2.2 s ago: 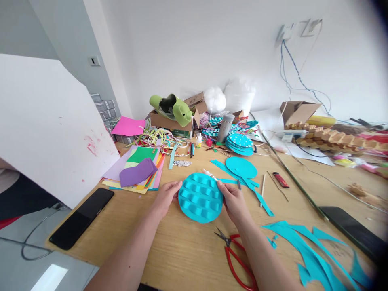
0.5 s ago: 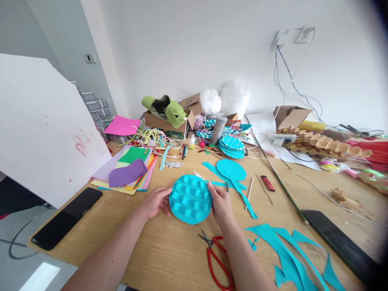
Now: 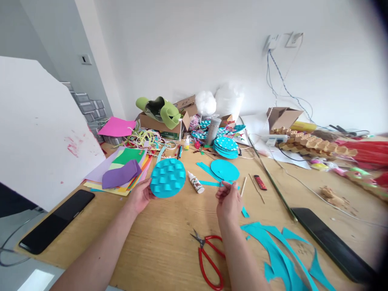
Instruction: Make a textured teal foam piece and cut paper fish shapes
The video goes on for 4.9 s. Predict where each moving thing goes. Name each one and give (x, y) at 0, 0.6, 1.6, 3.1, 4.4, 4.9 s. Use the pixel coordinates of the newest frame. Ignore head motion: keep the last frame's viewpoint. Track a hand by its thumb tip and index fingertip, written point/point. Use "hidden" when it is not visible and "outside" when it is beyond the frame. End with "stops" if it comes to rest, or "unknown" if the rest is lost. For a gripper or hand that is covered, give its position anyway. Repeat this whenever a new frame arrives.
textured teal foam disc: (167, 178) (174, 180) (174, 198) (170, 189) (173, 183) (206, 166)
white glue bottle: (196, 184) (196, 184) (195, 180) (228, 168) stops
left hand: (155, 179)/(155, 181) (159, 180)/(160, 183) (165, 186)/(161, 196) (159, 181)/(159, 190) (155, 178)/(157, 187) (158, 180)/(160, 182)
right hand: (235, 181)/(222, 183) (204, 181)/(199, 185) (197, 189)/(196, 181) (204, 183)/(206, 173) (186, 183)/(186, 183) (216, 170)/(217, 170)

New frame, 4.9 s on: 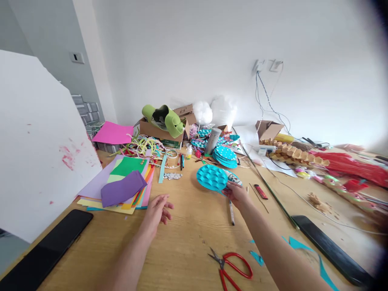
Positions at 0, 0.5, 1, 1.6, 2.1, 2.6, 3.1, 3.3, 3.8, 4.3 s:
textured teal foam disc: (212, 177) (213, 173) (213, 173) (213, 173) (213, 173) (208, 171) (212, 174) stops
white glue bottle: (234, 179) (229, 174) (225, 171) (207, 188) stops
pen with black tip: (231, 210) (231, 210) (231, 210) (231, 209) (232, 208) hidden hidden hidden hidden (267, 219)
left hand: (170, 195)/(169, 196) (172, 196)/(170, 198) (174, 198)/(173, 200) (175, 200)/(173, 200) (177, 200)/(174, 202) (174, 200)/(172, 201) (176, 203)/(172, 201) stops
right hand: (224, 181)/(225, 181) (228, 173)/(227, 173) (228, 178)/(228, 172) (228, 200)/(229, 199) (224, 190)/(221, 182) (213, 175)/(212, 170) (254, 201)/(256, 202) (249, 201)/(250, 204) (253, 195)/(253, 193) (251, 190)/(254, 187)

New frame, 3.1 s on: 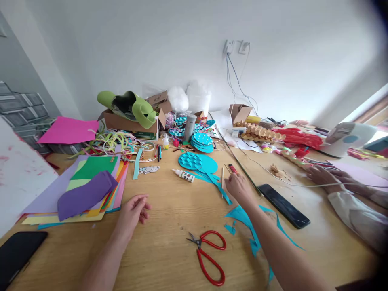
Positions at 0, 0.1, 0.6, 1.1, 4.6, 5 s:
short wooden stick: (222, 180) (222, 180) (223, 168) stops
black smartphone: (18, 255) (18, 255) (18, 255) (18, 255) outside outside
left hand: (149, 198)/(147, 196) (149, 198)/(148, 197) (151, 198)/(149, 197) (152, 198)/(150, 197) outside outside
right hand: (227, 180)/(229, 181) (223, 180)/(224, 183) (227, 174)/(227, 173) (225, 170)/(227, 167) (177, 233)/(174, 220) (97, 289)/(101, 250)

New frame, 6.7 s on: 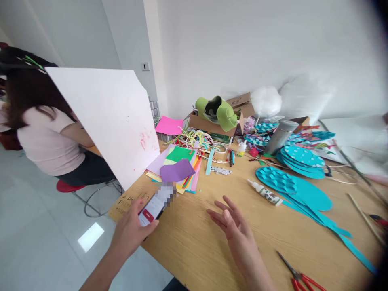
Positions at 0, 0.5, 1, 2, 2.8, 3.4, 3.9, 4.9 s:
black smartphone: (156, 205) (136, 192) (132, 193) stops
stack of purple paper: (177, 171) (177, 171) (177, 171) (178, 170) (230, 213) (231, 217) (213, 199) (175, 212)
single purple paper sheet: hidden hidden hidden hidden hidden hidden (251, 205) (239, 211)
left hand: (154, 219)/(144, 203) (134, 202)/(124, 189) (149, 193)/(144, 185) (190, 178)/(181, 166) (223, 197)/(224, 198) (223, 200)/(216, 207) (203, 184)/(196, 192) unknown
right hand: (226, 210)/(223, 198) (227, 209)/(221, 202) (237, 210)/(232, 206) (238, 212)/(242, 225) (241, 205)/(234, 202) (238, 205)/(237, 215) (255, 202)/(251, 213) (220, 224)/(219, 207)

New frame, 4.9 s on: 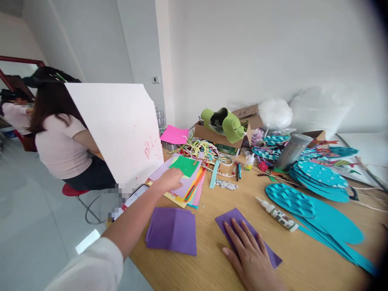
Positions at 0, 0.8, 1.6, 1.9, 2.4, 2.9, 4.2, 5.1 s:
single purple paper sheet: (246, 236) (266, 271) stops
dark green paper sheet: (185, 166) hidden hidden (253, 222) (254, 221) (251, 213) (247, 265) (254, 236)
pale yellow-green paper sheet: hidden hidden (184, 165) (249, 243) (248, 249) (229, 219) (227, 207) (319, 226)
right hand: (225, 248)/(224, 227) (227, 243)/(226, 224) (252, 229)/(241, 227) (280, 229)/(250, 214) (268, 228)/(259, 222) (273, 227)/(268, 235) (273, 227)/(264, 222) (331, 239)/(332, 247)

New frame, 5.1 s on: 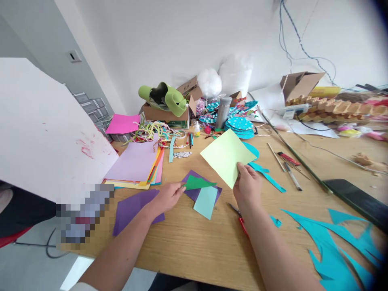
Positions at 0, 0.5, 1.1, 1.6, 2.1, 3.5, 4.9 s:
dark green paper sheet: (199, 184) (201, 187) (203, 197) (200, 186) (201, 191) (201, 205) (201, 205)
pale yellow-green paper sheet: (228, 158) (223, 159) (202, 180) (201, 177) (201, 180) (200, 189) (196, 193)
small mint blue paper: (206, 202) (206, 202) (206, 202) (203, 201) (203, 202) hidden (160, 153)
left hand: (187, 189)/(187, 196) (183, 193)/(195, 186) (182, 189)/(188, 179) (181, 187)/(190, 184) (182, 191)/(191, 187) (204, 221)/(198, 189) (154, 167)/(150, 165)
right hand: (237, 163)/(239, 167) (230, 163)/(233, 167) (213, 174)/(212, 172) (202, 210)/(204, 205) (207, 216)/(204, 214) unknown

